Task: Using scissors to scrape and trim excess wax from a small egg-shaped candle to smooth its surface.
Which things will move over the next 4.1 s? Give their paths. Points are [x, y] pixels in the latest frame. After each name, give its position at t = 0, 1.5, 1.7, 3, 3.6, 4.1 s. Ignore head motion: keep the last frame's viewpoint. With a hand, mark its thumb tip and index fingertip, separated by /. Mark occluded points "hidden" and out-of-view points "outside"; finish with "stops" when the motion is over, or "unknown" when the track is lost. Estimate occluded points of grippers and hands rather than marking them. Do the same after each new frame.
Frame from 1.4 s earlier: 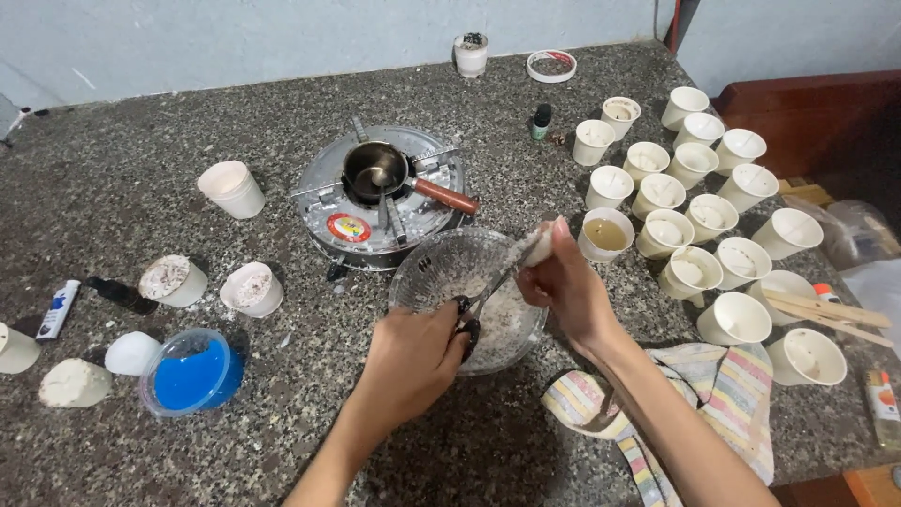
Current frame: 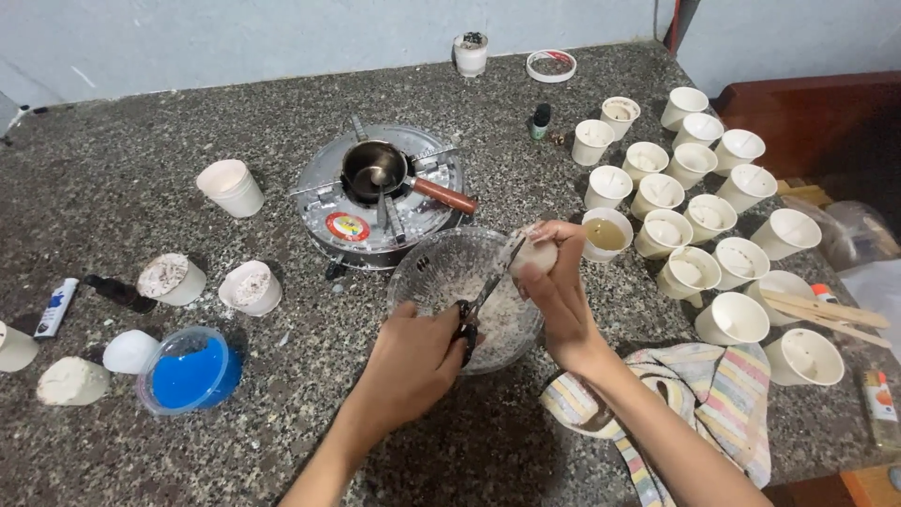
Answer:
small white egg-shaped candle: [535, 255] [557, 230] [554, 229] [547, 228] stops
black-handled scissors: [481, 297] [487, 298] [488, 305] [483, 299] [477, 298] [429, 315]
left hand: [471, 334]/[454, 350] [474, 335]/[460, 348] [482, 349]/[460, 348] [479, 342]/[448, 336] [469, 337]/[446, 347] [404, 330]/[393, 308]
right hand: [529, 266]/[535, 248] [574, 238]/[563, 231] [570, 236]/[558, 228] [568, 226]/[540, 222] [569, 231]/[545, 219] [585, 205]/[544, 216]

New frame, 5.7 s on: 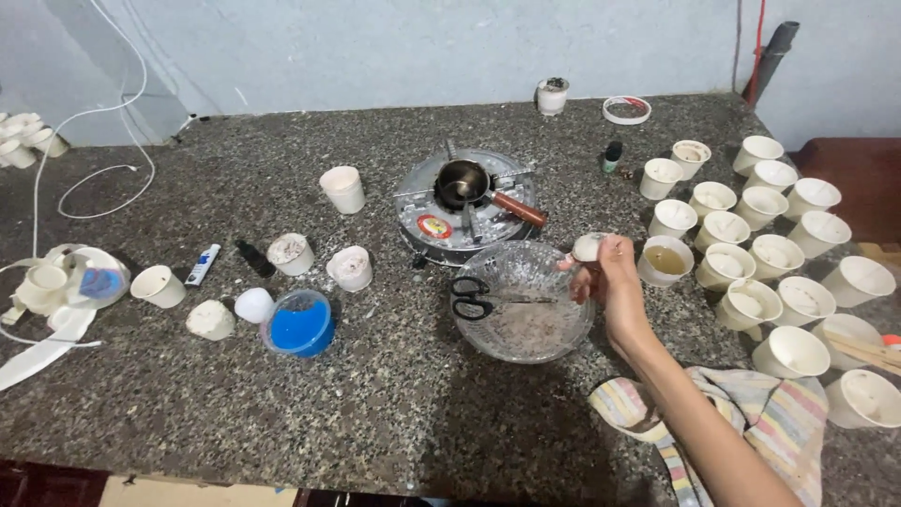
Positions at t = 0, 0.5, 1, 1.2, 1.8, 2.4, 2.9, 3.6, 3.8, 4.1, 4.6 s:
small white egg-shaped candle: [588, 248] [583, 252] [580, 251] [578, 256] [591, 245] [578, 241] [578, 250] [603, 243] [609, 244] [608, 243] [584, 246]
black-handled scissors: [497, 297] [497, 297] [497, 297] [497, 297] [476, 254] [523, 257] [545, 269] [547, 274] [550, 273] [548, 272] [542, 271]
right hand: [616, 239]/[597, 247] [611, 243]/[591, 252] [601, 243]/[580, 249] [583, 247]/[576, 251] [622, 221]/[563, 243] [594, 218]/[563, 232] [588, 225]/[566, 240] [612, 223]/[598, 231] [616, 222]/[601, 229] [617, 217]/[594, 227] [604, 218]/[577, 229]

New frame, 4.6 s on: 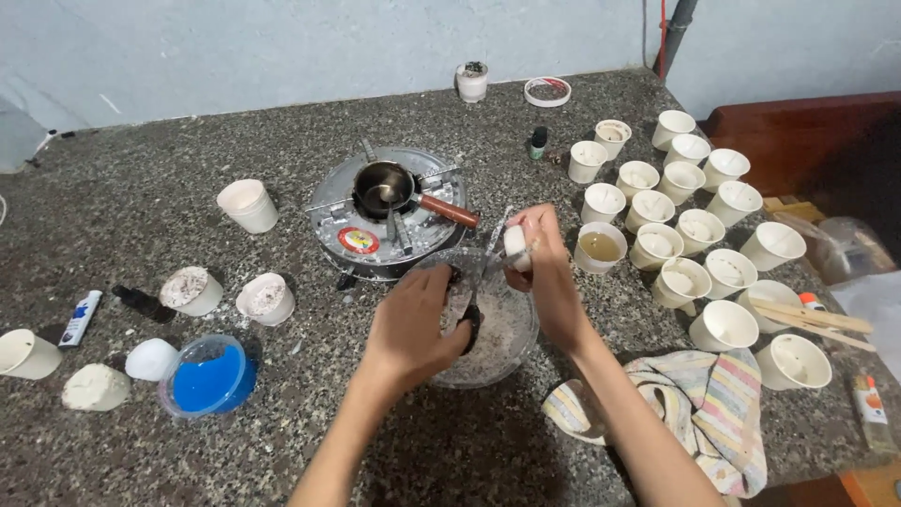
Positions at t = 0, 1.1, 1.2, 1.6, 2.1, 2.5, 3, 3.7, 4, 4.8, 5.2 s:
black-handled scissors: [477, 279] [467, 283] [467, 282] [467, 280] [472, 275] [468, 279] [469, 282] [465, 271] [466, 266] [463, 266] [461, 272]
left hand: [467, 317]/[450, 276] [443, 308]/[439, 286] [450, 309]/[441, 282] [462, 322]/[443, 273] [456, 316]/[444, 281] [451, 310]/[442, 282] [449, 308]/[443, 289] [454, 321]/[431, 269] [454, 311]/[436, 275] [451, 309]/[437, 278] [448, 318]/[438, 292]
right hand: [533, 217]/[508, 229] [521, 224]/[503, 245] [520, 224]/[503, 244] [507, 229]/[495, 238] [520, 229]/[503, 234] [522, 237]/[503, 230] [528, 230]/[504, 228] [519, 221]/[506, 217] [527, 230]/[509, 223] [522, 226]/[517, 210] [504, 243]/[507, 215]

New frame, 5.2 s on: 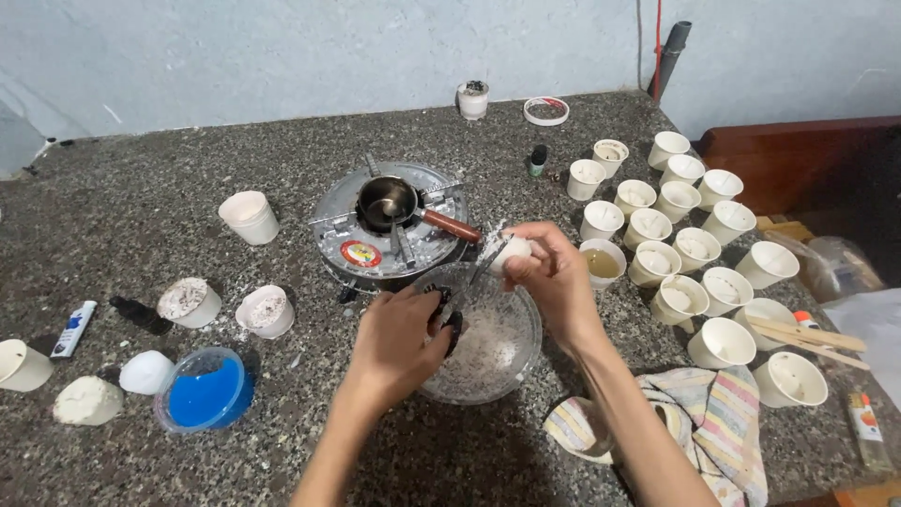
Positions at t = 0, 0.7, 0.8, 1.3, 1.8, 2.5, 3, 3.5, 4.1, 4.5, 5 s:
left hand: [452, 331]/[441, 305] [454, 329]/[441, 313] [456, 327]/[441, 314] [450, 330]/[440, 336] [449, 336]/[438, 323] [454, 343]/[446, 335] [452, 343]/[444, 341] [455, 338]/[449, 318] [461, 327]/[446, 344] [457, 327]/[444, 335] [470, 335]/[452, 328]
right hand: [510, 258]/[512, 230] [518, 248]/[516, 225] [515, 251]/[512, 227] [509, 260]/[523, 246] [504, 256]/[519, 241] [501, 267]/[513, 247] [501, 266]/[511, 250] [516, 249]/[522, 234] [511, 254]/[511, 247] [512, 252]/[516, 244] [529, 239]/[502, 227]

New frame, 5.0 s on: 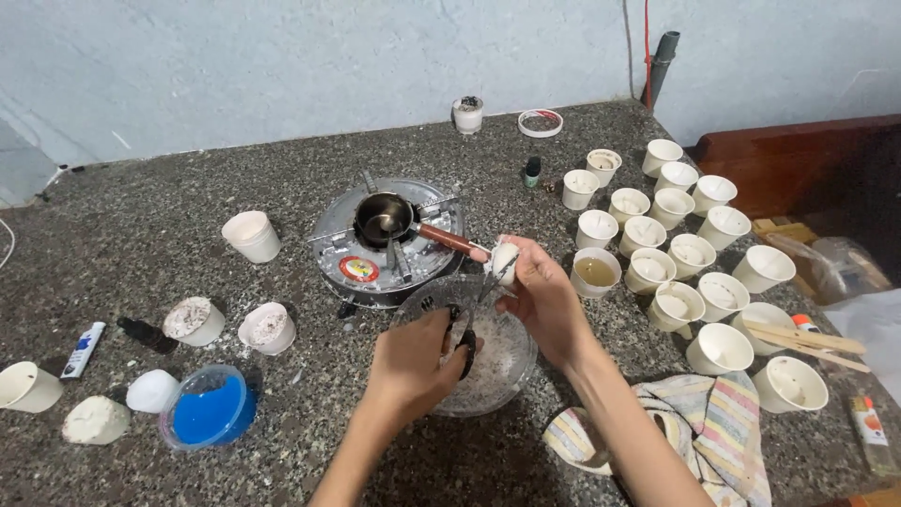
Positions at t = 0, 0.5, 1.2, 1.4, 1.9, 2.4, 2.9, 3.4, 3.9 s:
right hand: [521, 251]/[495, 240] [521, 252]/[502, 260] [521, 253]/[506, 251] [524, 254]/[518, 235] [512, 260]/[493, 278] [516, 257]/[502, 276] [511, 264]/[490, 279] [525, 254]/[501, 257] [524, 252]/[512, 256]

